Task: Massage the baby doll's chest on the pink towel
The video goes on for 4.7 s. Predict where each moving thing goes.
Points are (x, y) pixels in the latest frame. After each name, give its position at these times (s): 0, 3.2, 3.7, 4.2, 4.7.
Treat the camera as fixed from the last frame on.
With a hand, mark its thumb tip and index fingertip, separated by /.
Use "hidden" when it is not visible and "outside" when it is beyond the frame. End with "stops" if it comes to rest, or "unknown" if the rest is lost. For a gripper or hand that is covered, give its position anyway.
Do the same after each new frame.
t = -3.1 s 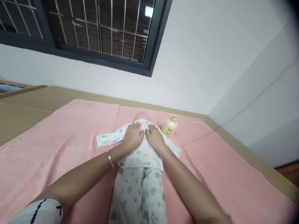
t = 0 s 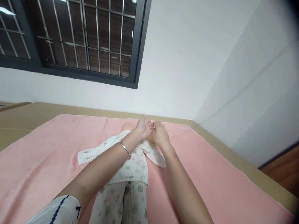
right hand: (155, 128)/(154, 121) (107, 180)/(99, 153) (126, 142)/(121, 135) (123, 147)/(121, 138) (124, 146)/(125, 138)

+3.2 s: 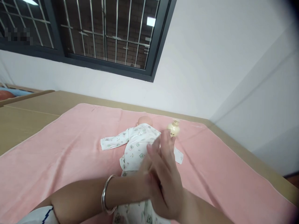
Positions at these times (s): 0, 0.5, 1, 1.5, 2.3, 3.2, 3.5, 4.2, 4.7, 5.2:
right hand: (148, 170)/(154, 144) (146, 135)/(141, 128) (143, 140)/(140, 131) (144, 139)/(144, 131) (147, 135)/(147, 129) (150, 131)/(149, 127) (148, 136)/(146, 130) (149, 132)/(147, 129) (147, 135)/(147, 130) (148, 133)/(147, 127)

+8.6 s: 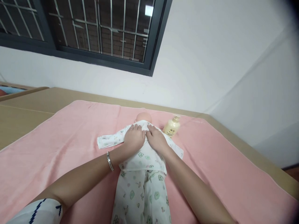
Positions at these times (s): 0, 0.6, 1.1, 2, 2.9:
left hand: (143, 131)/(141, 127) (143, 131)/(141, 125) (142, 128)/(142, 126) (140, 128)/(143, 125) (160, 118)/(164, 117)
right hand: (147, 130)/(145, 126) (148, 130)/(147, 124) (146, 132)/(145, 126) (146, 130)/(144, 124) (178, 118)/(174, 109)

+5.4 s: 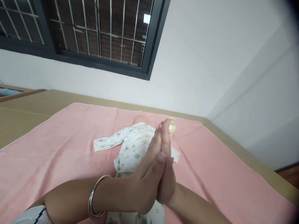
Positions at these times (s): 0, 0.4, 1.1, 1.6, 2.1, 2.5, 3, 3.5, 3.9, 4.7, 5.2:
left hand: (174, 156)/(171, 131) (137, 111)/(142, 110) (138, 129)/(141, 127) (136, 127)/(139, 124) (139, 132)/(140, 127) (137, 130)/(140, 128) (135, 125)/(139, 127) (137, 130)/(139, 128) (136, 128)/(137, 127) (139, 134)/(140, 129) (137, 130)/(139, 128)
right hand: (165, 154)/(171, 124) (145, 143)/(142, 125) (141, 132)/(143, 126) (143, 132)/(144, 126) (144, 130)/(145, 125) (139, 137)/(139, 129) (134, 142)/(134, 132) (141, 135)/(139, 127) (140, 137)/(142, 129) (144, 134)/(142, 129) (141, 136)/(140, 129)

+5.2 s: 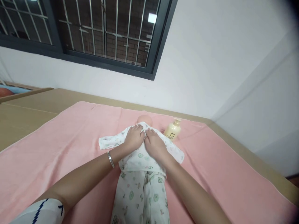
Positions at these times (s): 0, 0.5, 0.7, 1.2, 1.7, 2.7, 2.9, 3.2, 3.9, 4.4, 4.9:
left hand: (142, 131)/(144, 128) (145, 134)/(144, 128) (143, 132)/(143, 130) (146, 135)/(145, 130) (146, 137)/(146, 130) (143, 132)/(143, 126) stops
right hand: (145, 137)/(145, 130) (148, 132)/(147, 125) (148, 136)/(148, 129) (150, 133)/(148, 129) (151, 132)/(147, 131) (148, 133)/(147, 127) (148, 133)/(147, 127) (148, 133)/(148, 127) (147, 135)/(148, 130) (147, 133)/(146, 127) (149, 133)/(146, 133)

